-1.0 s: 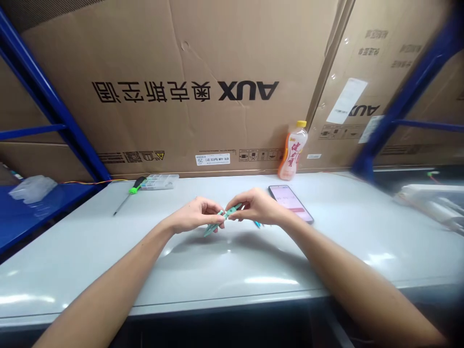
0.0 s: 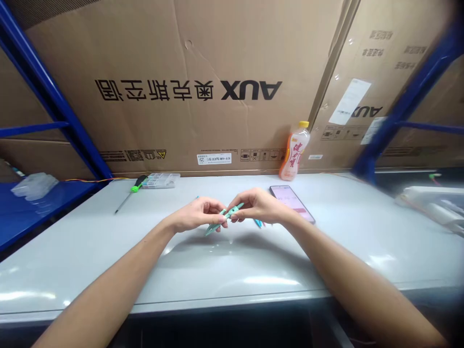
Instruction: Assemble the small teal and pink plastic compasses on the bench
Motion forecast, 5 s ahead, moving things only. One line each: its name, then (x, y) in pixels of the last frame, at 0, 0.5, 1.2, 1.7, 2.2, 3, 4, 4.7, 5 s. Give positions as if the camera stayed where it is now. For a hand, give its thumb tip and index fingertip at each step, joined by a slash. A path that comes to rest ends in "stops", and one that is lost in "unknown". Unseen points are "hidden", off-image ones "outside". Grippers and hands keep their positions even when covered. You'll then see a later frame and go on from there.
mint green compass top: (233, 211) (217, 201) (211, 202) (206, 204) hidden hidden hidden hidden hidden
teal blue compass leg: (257, 222) (254, 216) (238, 220) (236, 222) (226, 213) (229, 215) (223, 217) (220, 215) (219, 214)
teal blue compass leg: hidden hidden (259, 217) (259, 217) (259, 217) (259, 217) (259, 217) (249, 208) (245, 207)
left hand: (228, 220)/(231, 221) (221, 208)/(218, 203) (222, 206)/(220, 204) (239, 224)/(236, 218) (233, 212)/(231, 201) (236, 207)/(239, 196) (231, 198)/(234, 200) stops
right hand: (233, 218)/(227, 213) (256, 209)/(252, 209) (257, 210)/(257, 211) (249, 206)/(248, 209) (237, 203)/(238, 204) (233, 194)/(236, 196) (245, 194)/(246, 197) (259, 212)/(258, 212) (243, 202)/(244, 208)

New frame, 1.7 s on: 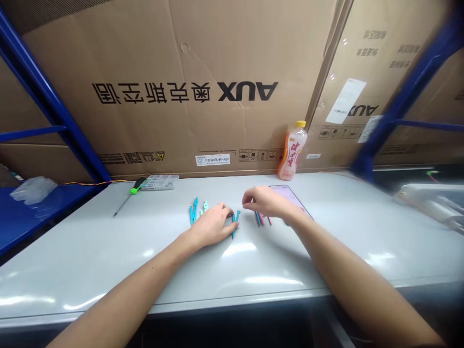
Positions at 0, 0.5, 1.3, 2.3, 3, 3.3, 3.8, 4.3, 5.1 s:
teal blue compass leg: (236, 222) (225, 213) (228, 216) (221, 218) (219, 216) (218, 215) (220, 216) stops
teal blue compass leg: (257, 218) (257, 218) (257, 218) (257, 218) (248, 209) (242, 207) (238, 212) stops
left hand: (238, 224)/(235, 219) (232, 212)/(230, 202) (235, 207)/(238, 197) (229, 199)/(233, 201) (227, 198)/(229, 201) (227, 198)/(230, 201) stops
right hand: (248, 207)/(247, 210) (236, 203)/(236, 205) (231, 195)/(234, 196) (243, 195)/(245, 197) (259, 213)/(257, 212) (241, 203)/(243, 209) (233, 206)/(236, 214) (234, 206)/(237, 214) (231, 206)/(231, 212)

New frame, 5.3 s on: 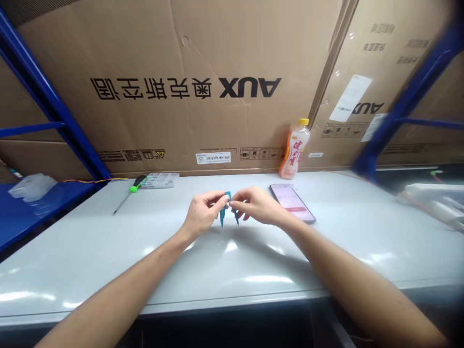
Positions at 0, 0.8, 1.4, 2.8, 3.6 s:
teal blue compass leg: (222, 215) (221, 214) (218, 208) (219, 223) (216, 231)
teal blue compass leg: (236, 213) (224, 214) (221, 208) (222, 222) (218, 230)
teal blue compass top: hidden hidden hidden (236, 201) (236, 212)
left hand: (229, 198)/(233, 198) (227, 195)/(229, 199) (226, 195)/(227, 194) (235, 209)/(235, 199) (232, 225)/(237, 219)
right hand: (230, 204)/(232, 211) (223, 204)/(223, 216) (248, 209)/(246, 207) (236, 206)/(228, 203) (236, 223)/(228, 218)

